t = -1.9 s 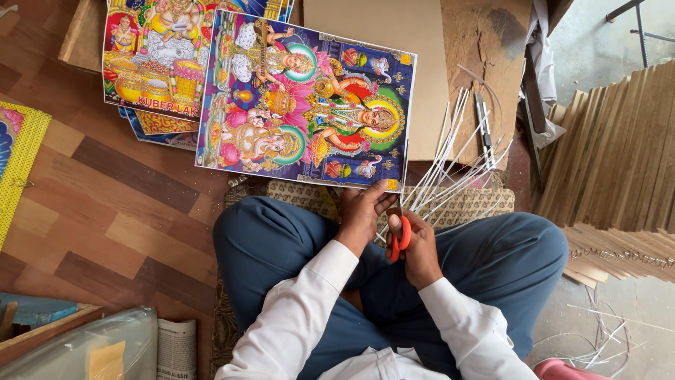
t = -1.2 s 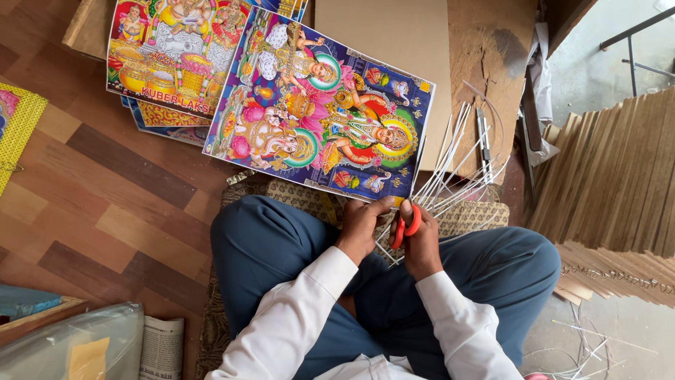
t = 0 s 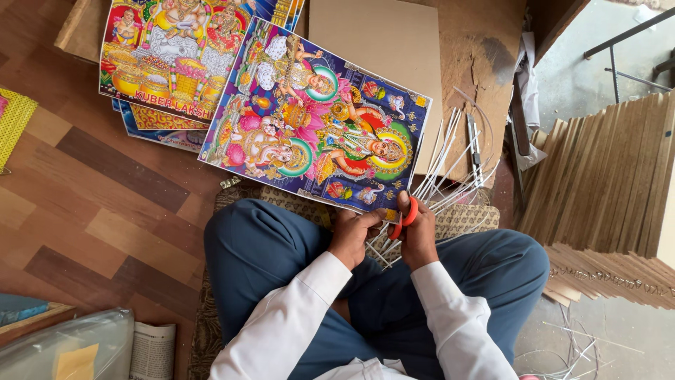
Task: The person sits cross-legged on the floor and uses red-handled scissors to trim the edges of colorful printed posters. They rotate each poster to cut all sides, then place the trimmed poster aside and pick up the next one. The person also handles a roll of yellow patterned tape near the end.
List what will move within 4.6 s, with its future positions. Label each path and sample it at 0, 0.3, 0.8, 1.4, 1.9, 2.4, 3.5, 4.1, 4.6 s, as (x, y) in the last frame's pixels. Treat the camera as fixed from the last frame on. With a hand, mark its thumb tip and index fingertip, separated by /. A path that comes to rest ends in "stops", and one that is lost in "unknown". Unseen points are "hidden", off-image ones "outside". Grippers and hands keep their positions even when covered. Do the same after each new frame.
blue deity poster: (315, 118) (316, 119) (318, 124) (323, 130) (324, 132) (318, 97) (374, 123) (299, 96) (285, 68)
red-handled scissors: (406, 203) (406, 202) (414, 192) (422, 179) (424, 176) (445, 303) (623, 304) (417, 219) (368, 207)
bunch of white paper strips: (443, 171) (443, 171) (443, 171) (443, 171) (443, 171) (443, 171) (643, 140) (522, 153) (522, 153)
left hand: (383, 211)/(379, 204) (383, 212)/(379, 204) (382, 219)/(377, 210) (379, 225)/(377, 221) (372, 231)/(370, 223) (389, 199)/(374, 189) outside/(637, 167) (259, 154)/(254, 155) (294, 133)/(285, 124)
right hand: (405, 192)/(398, 208) (405, 192)/(400, 208) (410, 180)/(405, 196) (415, 170)/(405, 180) (418, 164)/(411, 177) (429, 307)/(437, 278) (584, 319)/(612, 302) (435, 230)/(425, 215) (408, 142)/(395, 143)

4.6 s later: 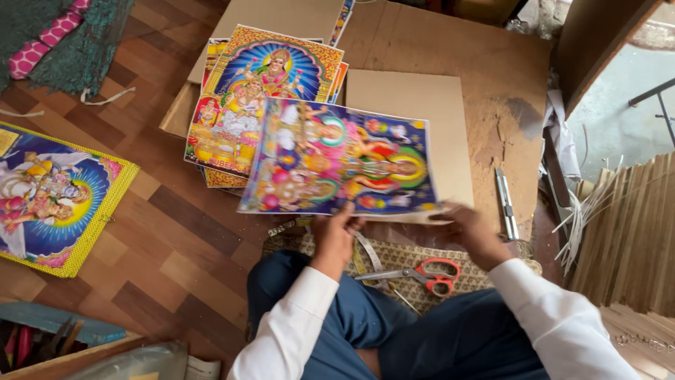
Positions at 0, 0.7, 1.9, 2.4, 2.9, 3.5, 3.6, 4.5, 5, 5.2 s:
blue deity poster: (343, 160) (413, 142) (415, 137) (413, 137) (415, 135) (414, 134) (416, 135) (408, 137) (400, 131) (402, 130)
silver and black utility knife: (506, 204) (506, 204) (506, 204) (506, 204) (506, 204) (514, 188) (518, 185) (532, 195) stops
left hand: (349, 205)/(342, 197) (374, 198)/(361, 162) (368, 216)/(363, 184) (354, 207)/(349, 182) (358, 207)/(353, 183) (364, 208)/(356, 182) (365, 209)/(357, 184) (354, 208)/(355, 199) (352, 197)/(355, 196) (352, 198)/(355, 197)
right hand: (451, 209)/(439, 209) (474, 197)/(480, 187) (463, 220)/(467, 193) (455, 224)/(463, 198) (462, 214)/(473, 193) (510, 194)/(521, 192) (515, 189)/(524, 188) (469, 216)/(471, 199) (436, 206)/(432, 196) (439, 205)/(433, 198)

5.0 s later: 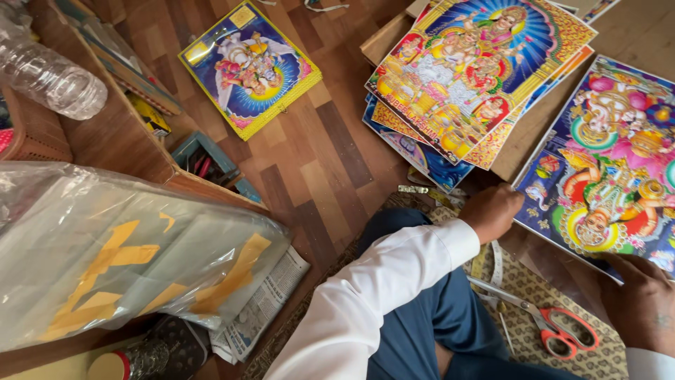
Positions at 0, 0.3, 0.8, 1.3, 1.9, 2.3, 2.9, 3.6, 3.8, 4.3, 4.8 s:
blue deity poster: (612, 169) (615, 168) (627, 171) (632, 197) (632, 197) (632, 197) (632, 197) (619, 199) (626, 199) (633, 200) (640, 200)
clear plastic sheet: hidden hidden hidden hidden outside (452, 38) (645, 232) (636, 208) (642, 206) stops
left hand: (510, 206)/(513, 207) (510, 206)/(514, 207) (482, 106)/(468, 88) unknown
right hand: (604, 272)/(607, 258) (608, 273)/(605, 261) (591, 261)/(609, 245) (582, 186)/(613, 143) (579, 228)/(593, 196) (579, 217)/(613, 164) outside/(673, 300) (658, 320)/outside (647, 320)/outside (642, 327)/(667, 306) (632, 323)/(670, 308)

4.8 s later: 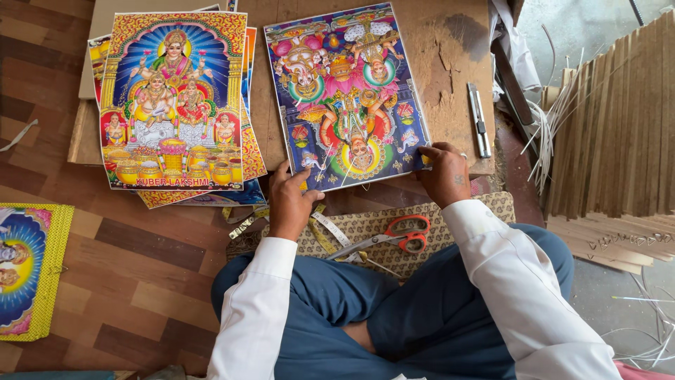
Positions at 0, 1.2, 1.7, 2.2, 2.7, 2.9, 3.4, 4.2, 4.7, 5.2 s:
clear plastic sheet: (348, 101) (351, 110) (354, 131) (467, 154) (409, 198) (393, 142) (335, 88) (348, 100) (348, 104) (349, 98)
left hand: (322, 196)/(308, 169) (337, 184)/(337, 180) (367, 209)/(350, 179) (268, 149)/(252, 143) (283, 147)/(281, 101) (271, 156)/(275, 144) (330, 177)/(336, 176) (307, 196)/(301, 176) (312, 194)/(302, 175) (315, 193)/(305, 178)
right hand: (415, 176)/(420, 148) (429, 137)/(419, 140) (404, 154)/(396, 134) (482, 166)/(454, 148) (504, 242)/(476, 230) (499, 102)/(475, 99) (371, 182)/(368, 144) (422, 173)/(419, 151) stops

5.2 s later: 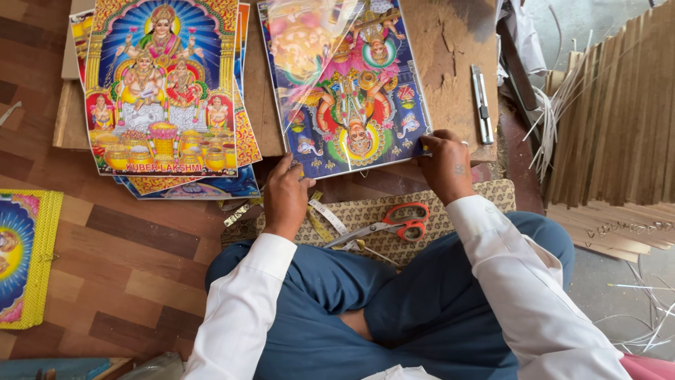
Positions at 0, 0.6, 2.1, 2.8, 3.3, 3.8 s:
right hand: (419, 159)/(420, 136) (417, 157)/(419, 136) (384, 164)/(403, 135) (388, 166)/(404, 129) (369, 166)/(397, 124) (364, 173)/(389, 130)

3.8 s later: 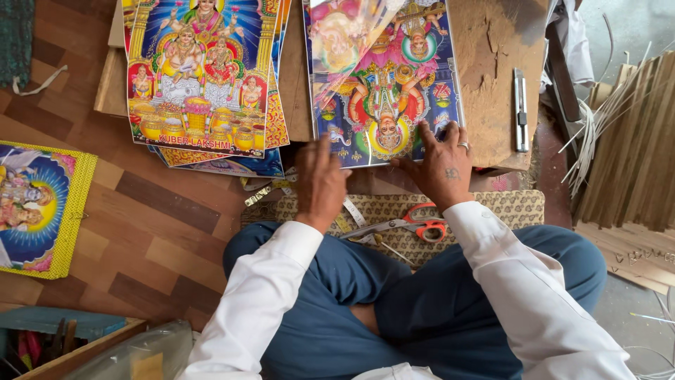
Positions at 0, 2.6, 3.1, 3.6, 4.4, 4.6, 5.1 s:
blue deity poster: (385, 76) (370, 79) stops
clear plastic sheet: (383, 74) hidden (368, 77) stops
left hand: (346, 169)/(337, 157) outside unknown

